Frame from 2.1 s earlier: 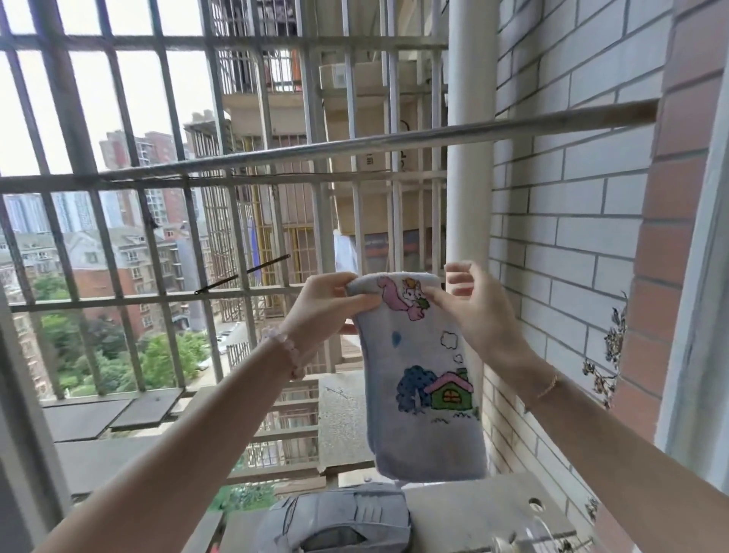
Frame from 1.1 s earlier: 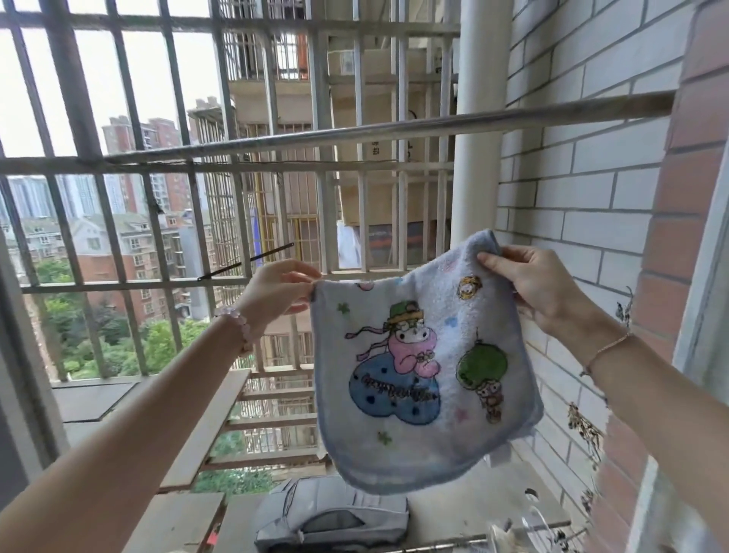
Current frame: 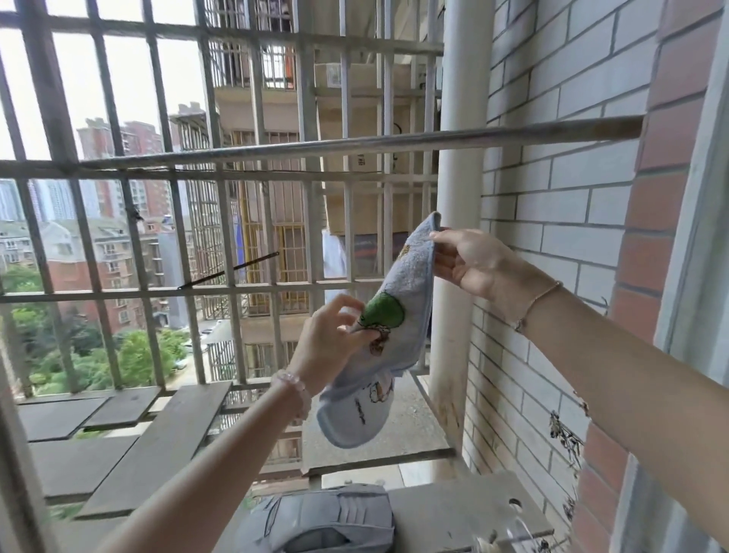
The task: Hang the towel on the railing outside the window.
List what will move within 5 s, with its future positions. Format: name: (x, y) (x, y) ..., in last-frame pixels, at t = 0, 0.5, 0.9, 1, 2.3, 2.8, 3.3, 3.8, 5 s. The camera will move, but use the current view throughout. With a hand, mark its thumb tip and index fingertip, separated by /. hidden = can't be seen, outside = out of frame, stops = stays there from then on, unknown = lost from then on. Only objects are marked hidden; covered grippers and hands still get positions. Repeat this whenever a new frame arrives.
white cartoon-print towel: (382, 336) (368, 318) (374, 339) (374, 347) (395, 267) (384, 227) (396, 202) (408, 233) (395, 232)
left hand: (374, 332)/(367, 315) (387, 252)/(381, 244) (382, 258)/(380, 260) (382, 267)/(384, 274) (294, 161)/(295, 162) (315, 86)/(316, 82) (339, 100)/(340, 99) (370, 118)/(370, 117) (346, 198)/(334, 187)
right hand: (430, 238)/(420, 238) (417, 292)/(414, 246) (401, 288)/(394, 275) (402, 267)/(396, 257) (442, 86)/(450, 78) (460, 55)/(469, 50) (457, 87)/(460, 86) (461, 130)/(473, 127) (412, 147)/(400, 131)

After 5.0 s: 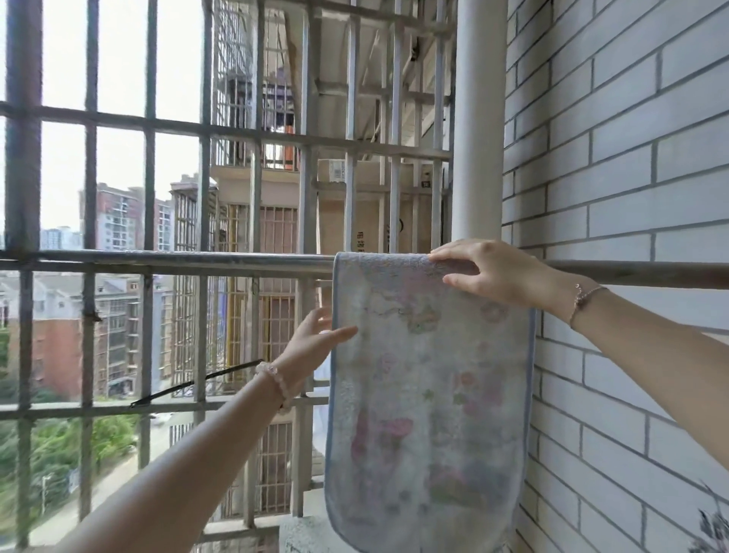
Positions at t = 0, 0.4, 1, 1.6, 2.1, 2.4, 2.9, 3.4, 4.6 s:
white cartoon-print towel: (429, 399) (418, 400) (413, 414) (425, 418) (442, 317) (436, 314) (434, 350) stops
left hand: (357, 330)/(341, 310) (350, 303)/(353, 303) (349, 298)/(350, 295) (330, 313)/(333, 288) (337, 221)/(338, 213) (351, 226)/(344, 220) (330, 238)/(331, 231) (340, 371)/(345, 360) outside
right hand: (443, 277)/(426, 255) (451, 275)/(435, 251) (516, 348)/(507, 356) (521, 307)/(519, 302) (530, 186)/(534, 178) (517, 216)/(521, 210) (522, 226)/(522, 228) (564, 408)/(554, 394) outside

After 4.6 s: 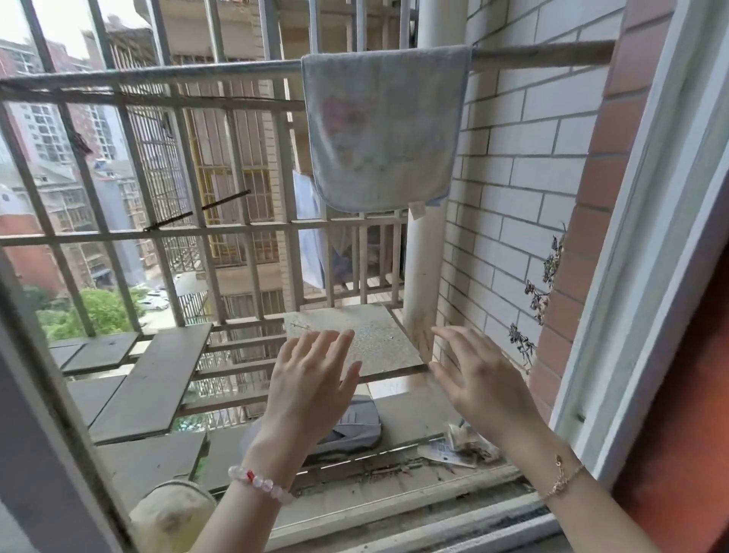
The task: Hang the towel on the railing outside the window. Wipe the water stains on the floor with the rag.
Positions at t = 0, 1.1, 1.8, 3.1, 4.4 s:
left hand: (356, 360)/(346, 336) (385, 455)/(349, 413) unknown
right hand: (432, 366)/(433, 332) (442, 435)/(432, 376) outside unknown

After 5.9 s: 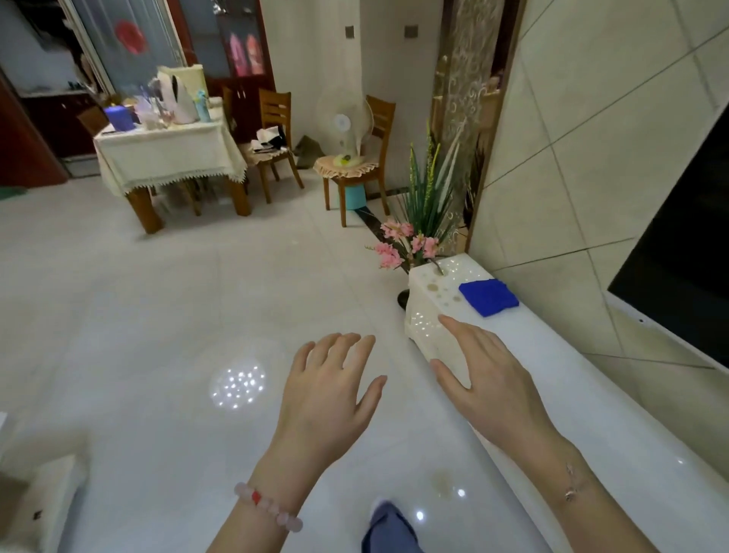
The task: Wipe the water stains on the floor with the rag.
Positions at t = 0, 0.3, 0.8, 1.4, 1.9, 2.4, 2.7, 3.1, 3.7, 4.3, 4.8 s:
blue rag: (489, 296) (489, 296) (489, 296) (489, 296) (489, 296) (489, 296) (489, 296) (486, 294) (503, 259) (489, 232) (400, 265)
left hand: (378, 373)/(367, 345) (379, 254)/(371, 244) (417, 202)/(418, 200) (464, 204)/(470, 207) (481, 229)/(482, 233) (473, 271)/(472, 274) (467, 276)/(467, 279) (467, 272)/(465, 277) (480, 242)/(484, 246) (487, 204)/(504, 214) (416, 235)/(437, 248)
right hand: (434, 360)/(439, 317) (413, 249)/(420, 226) (440, 200)/(450, 197) (479, 203)/(495, 206) (497, 227)/(506, 238) (486, 273)/(492, 283) (486, 295)/(495, 299) (490, 295)/(489, 298) (510, 252)/(513, 254) (497, 221)/(501, 224) (402, 255)/(406, 260)

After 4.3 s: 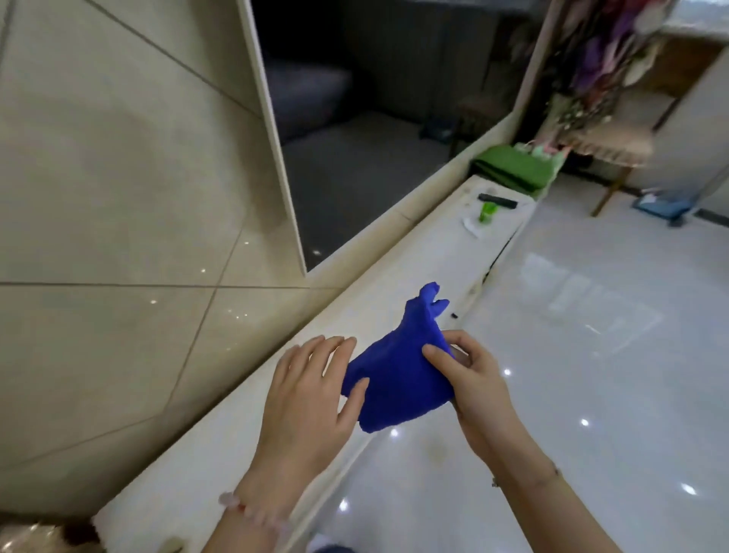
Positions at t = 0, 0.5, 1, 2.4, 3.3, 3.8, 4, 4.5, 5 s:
blue rag: (401, 371) (665, 521) (620, 513) (482, 455) (467, 447) (470, 449) (455, 441) (458, 444) (457, 450)
left hand: (361, 376)/(350, 348) (608, 509)/(566, 447) (569, 489)/(545, 451) (429, 463)/(423, 453) (419, 471)/(410, 456) (420, 475)/(415, 449) stops
right hand: (424, 345)/(422, 340) (717, 501)/(706, 488) (660, 498)/(656, 491) (483, 456)/(482, 454) (456, 455)/(458, 443) (461, 455)/(462, 443) (446, 451)/(446, 438) (447, 451)/(450, 437) (449, 458)/(450, 445)

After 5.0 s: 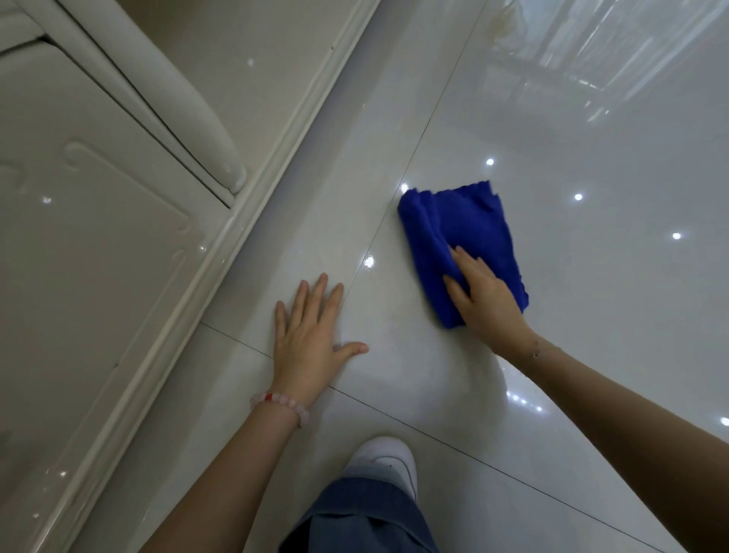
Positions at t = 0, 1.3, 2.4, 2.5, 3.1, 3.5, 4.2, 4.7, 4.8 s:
blue rag: (462, 249) (499, 267) (574, 240) (596, 230) outside hidden hidden hidden hidden
left hand: (368, 339)/(336, 277) (367, 345)/(339, 292) (412, 310)/(379, 251) (428, 283)/(393, 225) outside unknown
right hand: (445, 274)/(442, 242) (480, 293)/(474, 271) (600, 231)/(580, 227) (635, 211)/(616, 203) outside unknown

